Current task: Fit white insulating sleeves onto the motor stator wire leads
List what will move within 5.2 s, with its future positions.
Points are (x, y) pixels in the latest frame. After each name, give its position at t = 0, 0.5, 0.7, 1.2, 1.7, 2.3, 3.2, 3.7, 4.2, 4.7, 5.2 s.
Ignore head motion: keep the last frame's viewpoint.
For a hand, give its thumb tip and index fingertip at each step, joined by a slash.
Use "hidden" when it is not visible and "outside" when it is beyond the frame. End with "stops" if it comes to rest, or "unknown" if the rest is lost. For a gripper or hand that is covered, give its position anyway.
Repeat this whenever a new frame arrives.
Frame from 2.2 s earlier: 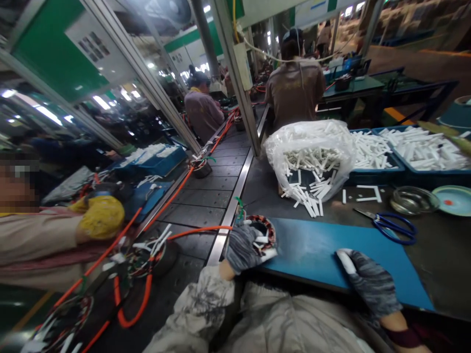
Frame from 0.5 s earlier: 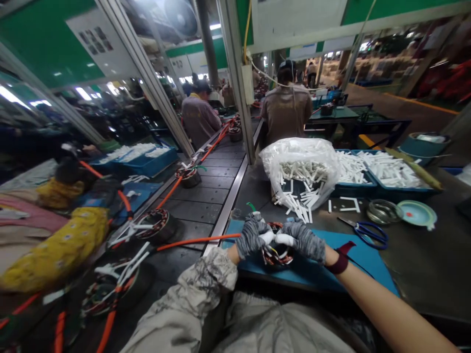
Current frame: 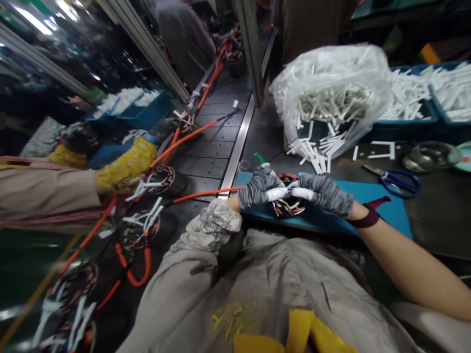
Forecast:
motor stator with orange cable: (288, 196) (293, 196) (293, 197) (286, 190) (284, 190) (284, 189) stops
white insulating sleeve: hidden hidden hidden hidden (357, 161) (317, 185) (305, 194) (306, 191) (312, 184) stops
white insulating sleeve: hidden hidden hidden hidden hidden hidden hidden hidden hidden (328, 202) (306, 202)
left hand: (283, 190)/(284, 192) (298, 193)/(291, 187) (299, 200)/(297, 181) (294, 211)/(288, 179) (272, 208)/(281, 196) (274, 205)/(284, 192) (279, 204)/(291, 196) (274, 206)/(287, 195) (280, 202)/(293, 196) (285, 204)/(292, 197) (285, 202)/(290, 194)
right hand: (292, 190)/(287, 193) (305, 188)/(306, 185) (308, 193)/(307, 187) (329, 171)/(334, 163) (357, 170)/(365, 162) (318, 188)/(311, 183) (304, 190)/(303, 206) (308, 193)/(302, 189) (321, 167)/(322, 171) (325, 198)/(327, 192) (304, 205)/(298, 202)

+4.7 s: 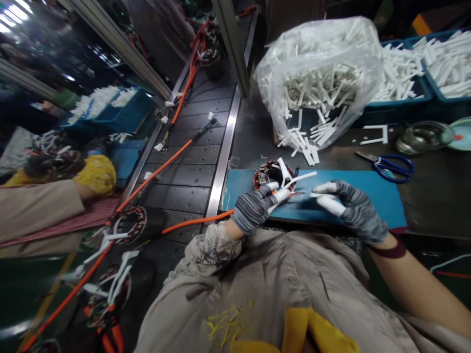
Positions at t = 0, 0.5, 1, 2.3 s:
motor stator with orange cable: (274, 181) (274, 182) (274, 182) (176, 153)
white insulating sleeve: (305, 176) (305, 176) (305, 175) (188, 137)
white insulating sleeve: (321, 195) (298, 196) (295, 197) hidden
left hand: (277, 199)/(284, 192) (277, 198)/(282, 189) (279, 202)/(278, 184) (201, 152)/(187, 144)
right hand: (317, 191)/(319, 184) (296, 200)/(291, 196) (314, 183)/(303, 192) (329, 203)/(321, 195)

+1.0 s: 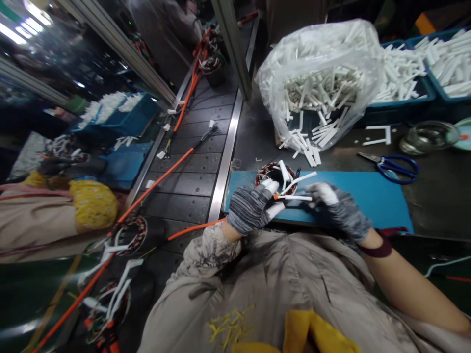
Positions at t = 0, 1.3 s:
motor stator with orange cable: (275, 183) (179, 155)
white insulating sleeve: (306, 176) (191, 139)
left hand: (281, 203)/(279, 185) (204, 154)/(190, 146)
right hand: (316, 185)/(305, 193) (331, 204)/(324, 196)

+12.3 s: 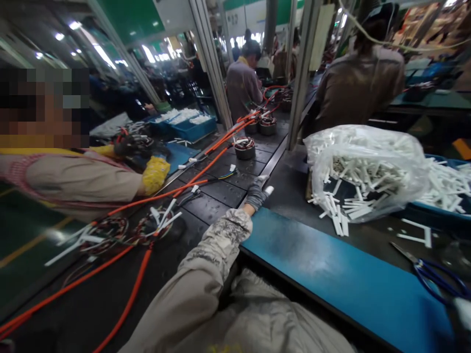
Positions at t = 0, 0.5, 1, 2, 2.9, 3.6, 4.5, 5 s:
motor stator with orange cable: (244, 148) (244, 148) (246, 151) hidden (317, 245) (313, 248) (313, 248) (306, 242)

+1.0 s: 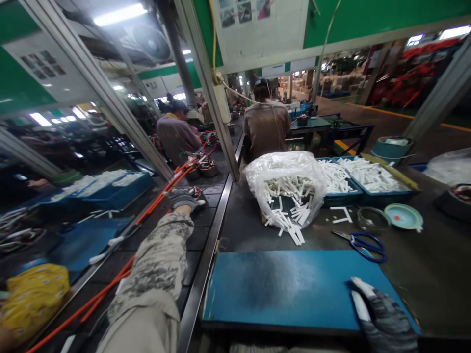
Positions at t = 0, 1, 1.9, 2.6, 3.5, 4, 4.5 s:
motor stator with orange cable: (193, 199) hidden (285, 270) (282, 276) (284, 274) (277, 271) (276, 278)
right hand: (359, 296)/(352, 281) (360, 296)/(350, 279) (302, 271)/(289, 261) (282, 283)/(278, 276) (302, 292)/(307, 282) (299, 235)/(303, 232) (302, 232)/(303, 226)

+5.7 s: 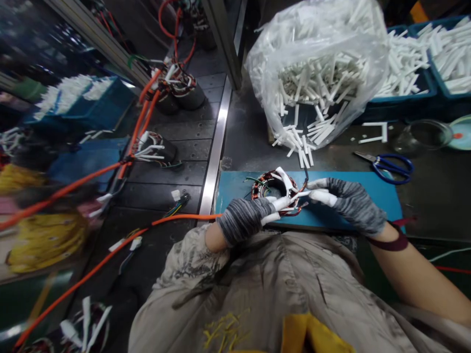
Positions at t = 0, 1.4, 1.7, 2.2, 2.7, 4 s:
white insulating sleeve: (304, 194) (308, 178) stops
white insulating sleeve: hidden hidden (314, 152) (316, 190) (312, 192) (308, 203)

